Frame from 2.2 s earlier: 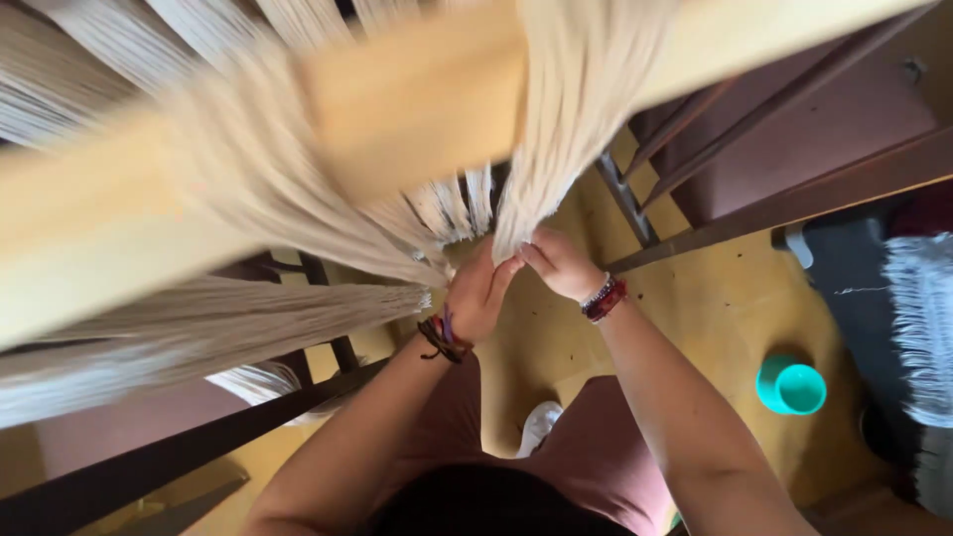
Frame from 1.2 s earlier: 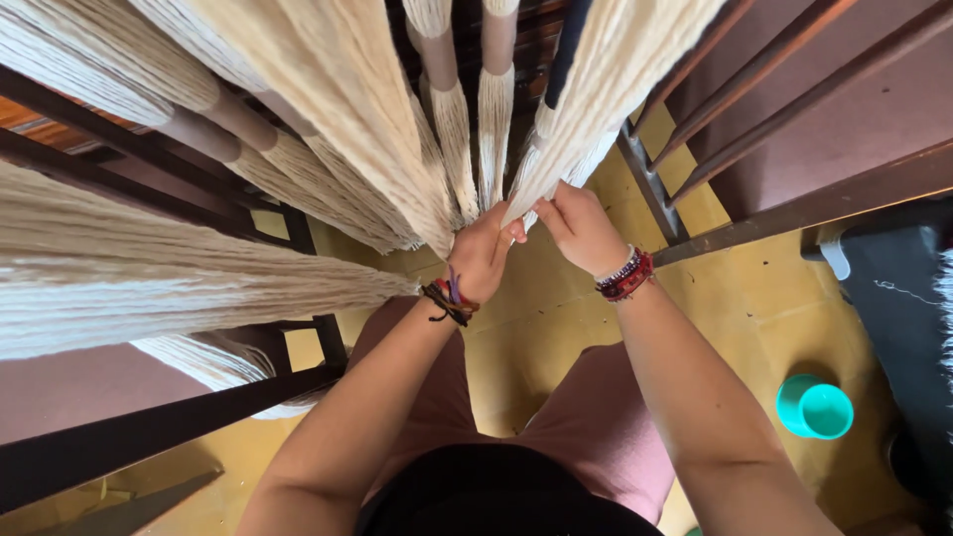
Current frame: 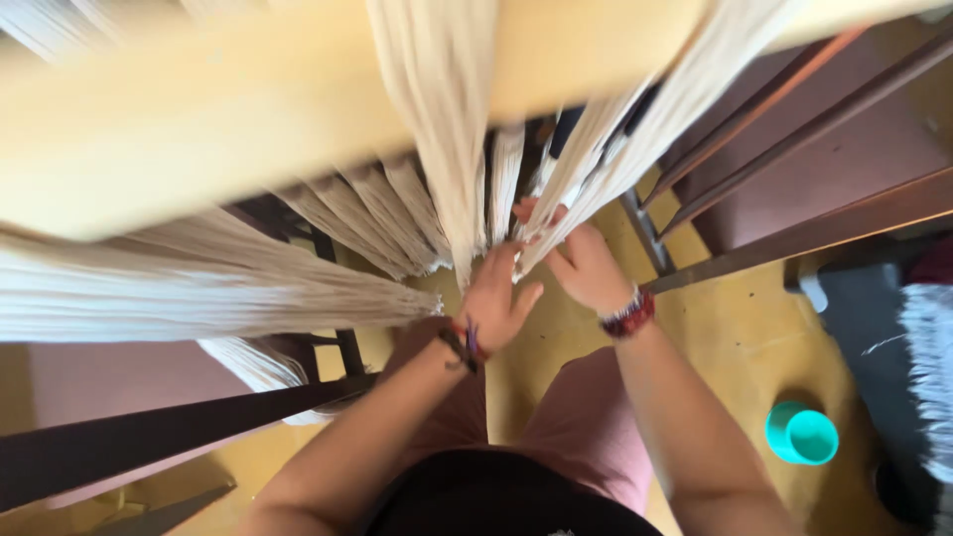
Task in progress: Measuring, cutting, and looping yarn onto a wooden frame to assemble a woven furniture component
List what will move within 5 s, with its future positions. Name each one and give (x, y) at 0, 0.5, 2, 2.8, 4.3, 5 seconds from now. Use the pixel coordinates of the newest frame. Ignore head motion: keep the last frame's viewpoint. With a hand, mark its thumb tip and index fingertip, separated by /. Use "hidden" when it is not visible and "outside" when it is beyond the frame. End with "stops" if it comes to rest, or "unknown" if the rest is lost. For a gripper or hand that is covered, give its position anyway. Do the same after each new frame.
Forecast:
small cream yarn bundle: (640, 127) (341, 78) (341, 78) (341, 78) hidden hidden
left hand: (539, 284)/(527, 244) (639, 371)/(595, 168) (292, 212)/(194, 75) (376, 348)/(213, 221) outside unknown
right hand: (530, 241)/(527, 203) (738, 250)/(701, 139) (595, 68)/outside (264, 65)/outside unknown

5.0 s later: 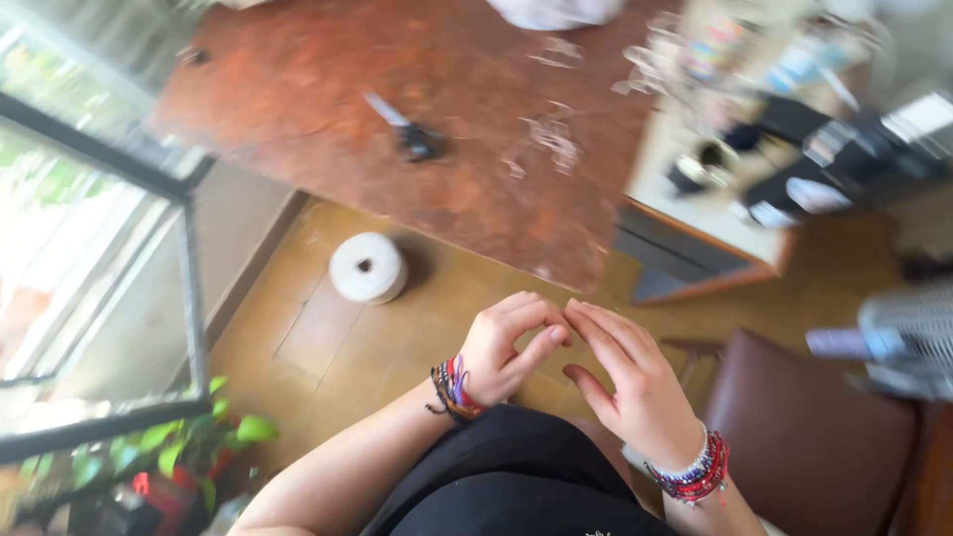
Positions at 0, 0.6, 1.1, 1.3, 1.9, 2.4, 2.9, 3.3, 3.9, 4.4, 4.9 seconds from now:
white yarn strand: hidden (307, 236) (307, 236) (307, 236) (307, 236) (323, 245) (267, 240) (222, 236) (182, 163) (181, 93) (214, 93)
left hand: (563, 333)/(568, 345) (245, 251)/(271, 251) (250, 270)/(264, 263) (279, 275)/(290, 269) (311, 293)/(318, 289) (361, 281)/(365, 281) (327, 279)/(330, 276) (271, 270)/(285, 270) (248, 197)/(264, 228) (203, 115)/(204, 92) (165, 87)/(180, 83)
right hand: (567, 372)/(570, 318) (315, 275)/(280, 248) (329, 277)/(320, 258) (358, 267)/(350, 251) (367, 271)/(355, 241) (375, 274)/(361, 245) (307, 269)/(313, 280) (247, 246)/(257, 264) (192, 136)/(188, 186) (211, 111)/(226, 126) (242, 95)/(257, 112)

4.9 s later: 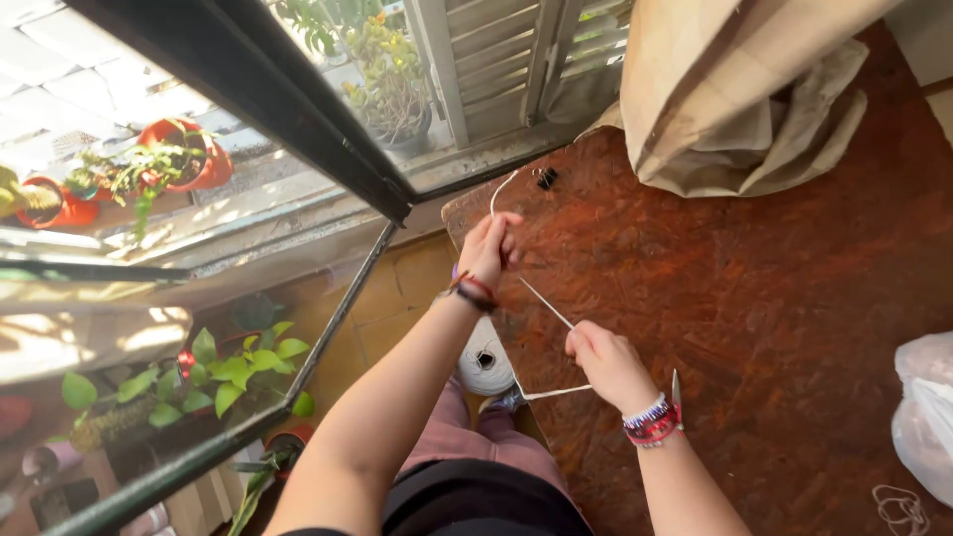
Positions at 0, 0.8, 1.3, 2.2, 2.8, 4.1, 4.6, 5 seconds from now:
white yarn strand: (548, 305) (555, 296) (555, 293) (547, 290) (544, 290) (527, 255) (594, 398) (628, 487)
black binder clip: (546, 177) (546, 185) (527, 181) (495, 173) stops
left hand: (500, 221)/(516, 224) (495, 234)/(503, 227) (494, 225)/(509, 198) (497, 224)/(507, 195) (491, 224)/(506, 194) (513, 245)/(527, 215) (607, 352)/(628, 344) (636, 455)/(659, 449)
right hand: (573, 334)/(570, 355) (547, 181)/(543, 170) (525, 183)/(528, 179) (491, 171)/(493, 156) (490, 175)/(502, 149) (539, 269)/(538, 269) outside outside

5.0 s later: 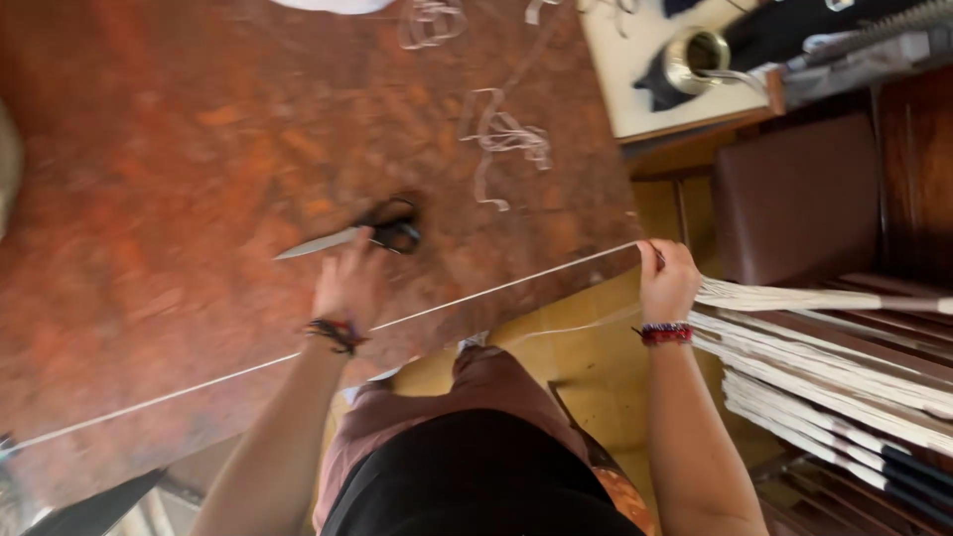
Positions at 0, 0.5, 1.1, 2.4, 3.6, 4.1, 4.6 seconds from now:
white yarn strand: (387, 325) (390, 307) (367, 309) (187, 410) (390, 309) (369, 310) (324, 329)
left hand: (378, 291)/(380, 261) (529, 326)/(546, 324) (410, 364)/(424, 363) (210, 486)/(213, 458) (534, 337)/(526, 321) (350, 400)/(348, 382) (55, 465)/(69, 449)
right hand: (637, 239)/(646, 245) (611, 247)/(613, 250) (430, 412)/(431, 396) (161, 466)/(177, 451) (578, 270)/(575, 276) (420, 408)/(408, 384) (281, 467)/(281, 454)

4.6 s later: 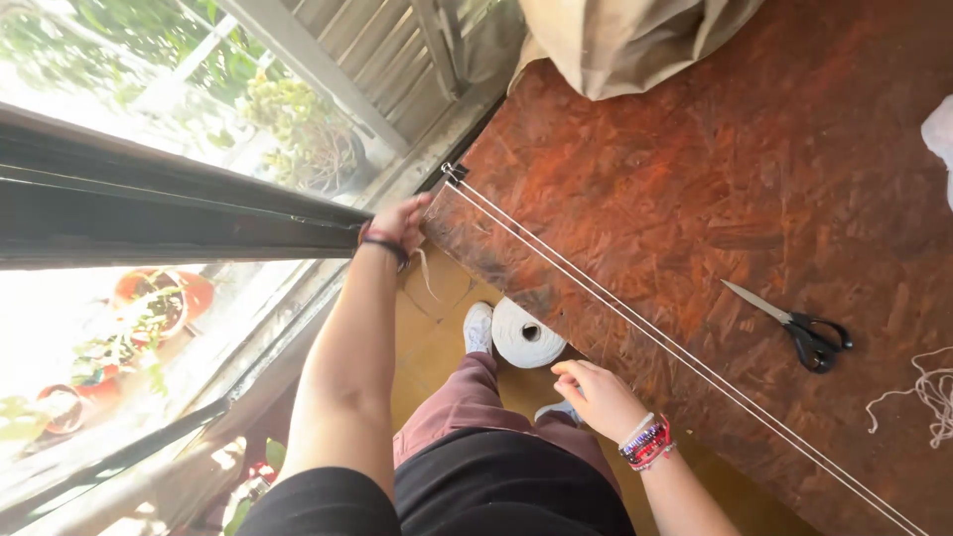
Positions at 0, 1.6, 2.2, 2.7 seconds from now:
white yarn strand: (655, 337) (654, 363) (645, 346) (643, 327)
left hand: (417, 200)/(428, 199) outside/(720, 519) (574, 388)/(580, 378) (399, 183)/(412, 175)
right hand: (562, 386)/(557, 375) (885, 522)/(880, 521) (595, 452)/(599, 433) (559, 392)/(553, 373)

